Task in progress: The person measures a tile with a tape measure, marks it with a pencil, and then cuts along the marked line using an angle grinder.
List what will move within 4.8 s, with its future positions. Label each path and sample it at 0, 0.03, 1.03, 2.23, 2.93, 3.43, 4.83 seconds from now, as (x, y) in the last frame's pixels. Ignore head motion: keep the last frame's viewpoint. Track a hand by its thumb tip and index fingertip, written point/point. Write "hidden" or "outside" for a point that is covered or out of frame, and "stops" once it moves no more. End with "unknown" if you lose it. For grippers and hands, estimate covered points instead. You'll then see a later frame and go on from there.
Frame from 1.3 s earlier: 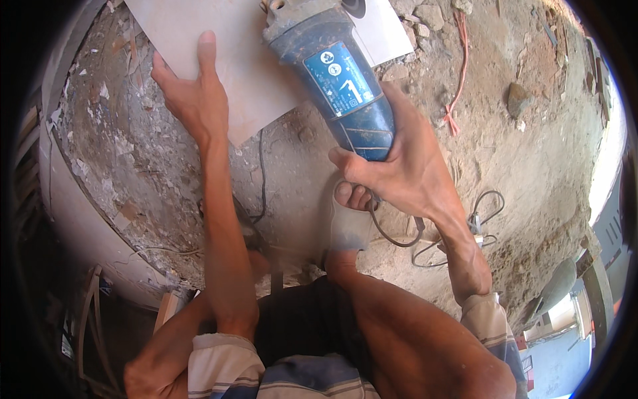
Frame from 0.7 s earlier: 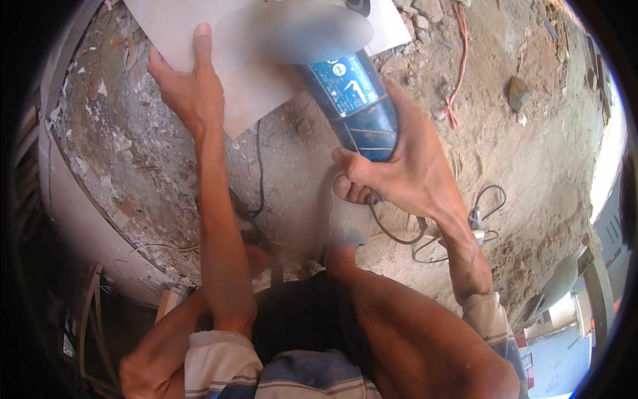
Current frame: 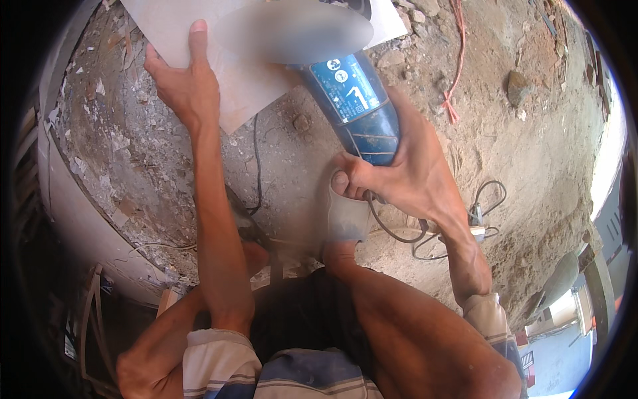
blue angle grinder: (341, 80) (341, 80) (347, 86) (353, 95) (356, 102) (360, 110) (404, 166)
large pale ceramic tile: (244, 32) (245, 32) (246, 33) (247, 30) (246, 27) (245, 21) outside
left hand: (206, 21)/(157, 47) (205, 21)/(157, 47) (206, 22)/(157, 47) (203, 22)/(157, 43) (204, 23)/(155, 42) (204, 23)/(155, 44) (153, 20)/(150, 34)
right hand: (349, 164)/(366, 108) (349, 165)/(366, 108) (357, 175)/(370, 118) (361, 184)/(375, 127) (363, 191)/(376, 132) (369, 198)/(382, 138) (401, 245)/(417, 190)

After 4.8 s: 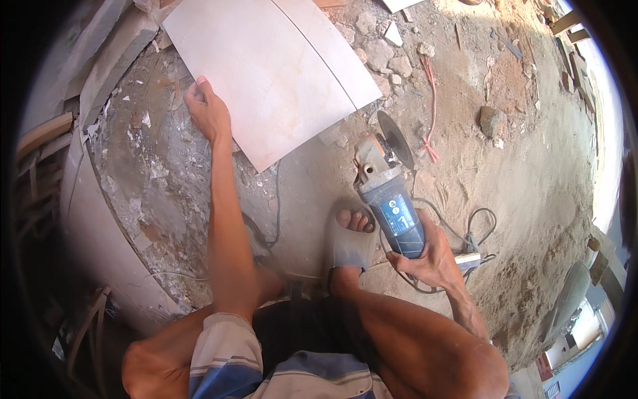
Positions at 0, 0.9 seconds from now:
blue angle grinder: (390, 196) (279, 34)
large pale ceramic tile: (269, 70) (249, 60)
right hand: (391, 257)/(403, 215) (296, 111)/(313, 61)

